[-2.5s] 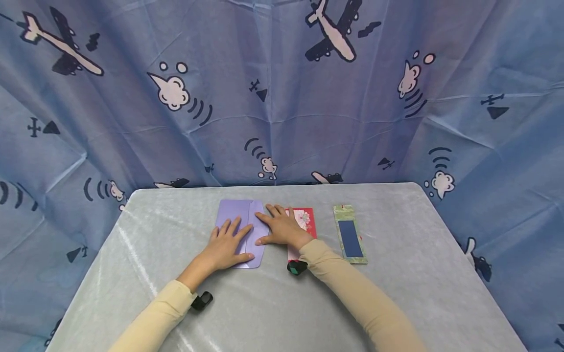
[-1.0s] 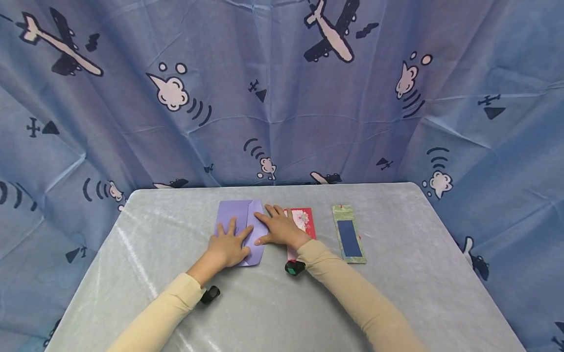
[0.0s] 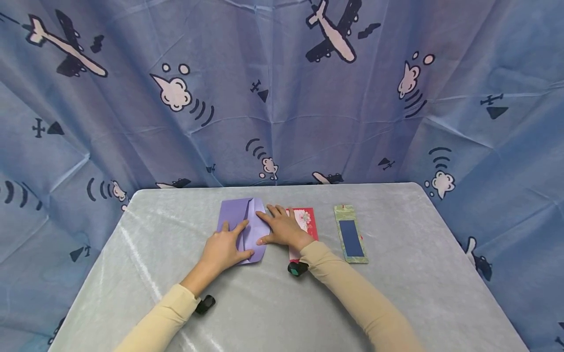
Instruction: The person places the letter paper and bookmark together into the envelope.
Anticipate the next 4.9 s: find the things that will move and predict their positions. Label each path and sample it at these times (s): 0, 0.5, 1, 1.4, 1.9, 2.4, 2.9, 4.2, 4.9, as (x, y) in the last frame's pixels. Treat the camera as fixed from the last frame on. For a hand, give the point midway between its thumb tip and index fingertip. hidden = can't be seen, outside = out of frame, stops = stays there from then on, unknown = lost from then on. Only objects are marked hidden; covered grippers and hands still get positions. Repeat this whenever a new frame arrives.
right hand: (267, 227) (267, 226) (268, 225) (275, 219) (295, 214) (308, 219) (313, 224) (315, 224) (316, 220)

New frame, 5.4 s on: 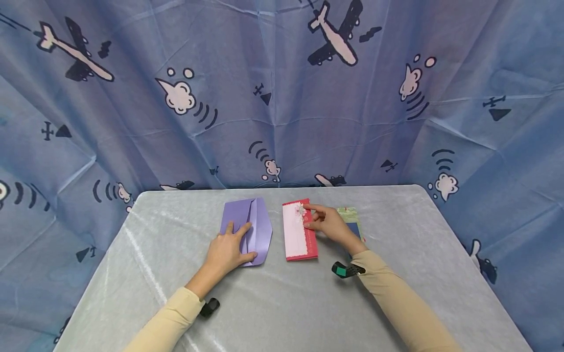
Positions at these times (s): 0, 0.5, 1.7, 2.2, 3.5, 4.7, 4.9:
red and white letter paper: (300, 230) (287, 227) (267, 224) (263, 224) (257, 225) (253, 226) (253, 227)
right hand: (313, 215) (300, 212) (283, 210) (279, 211) (273, 212) stops

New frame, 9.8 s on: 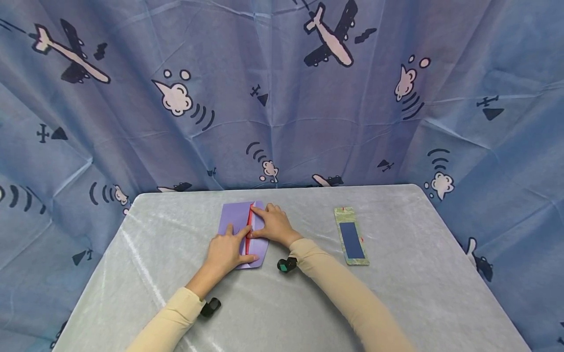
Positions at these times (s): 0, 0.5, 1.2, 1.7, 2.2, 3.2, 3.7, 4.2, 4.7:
right hand: (260, 221) (260, 221) (259, 221) (271, 215) (320, 210) (351, 218) stops

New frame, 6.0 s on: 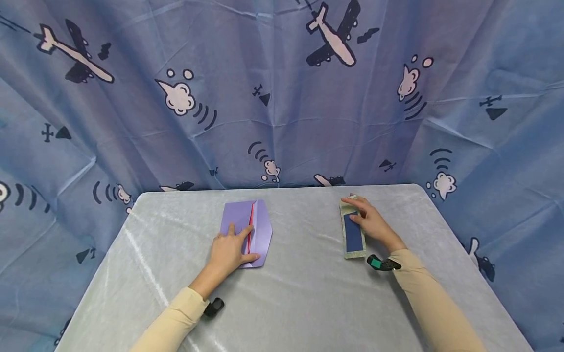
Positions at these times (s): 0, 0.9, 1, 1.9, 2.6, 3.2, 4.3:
green and blue bookmark: (352, 228) (337, 223) (334, 223) (313, 227) (290, 225) (277, 223) (266, 226)
right hand: (354, 208) (338, 204) (337, 204) (319, 208) (295, 211) (286, 210) (274, 213)

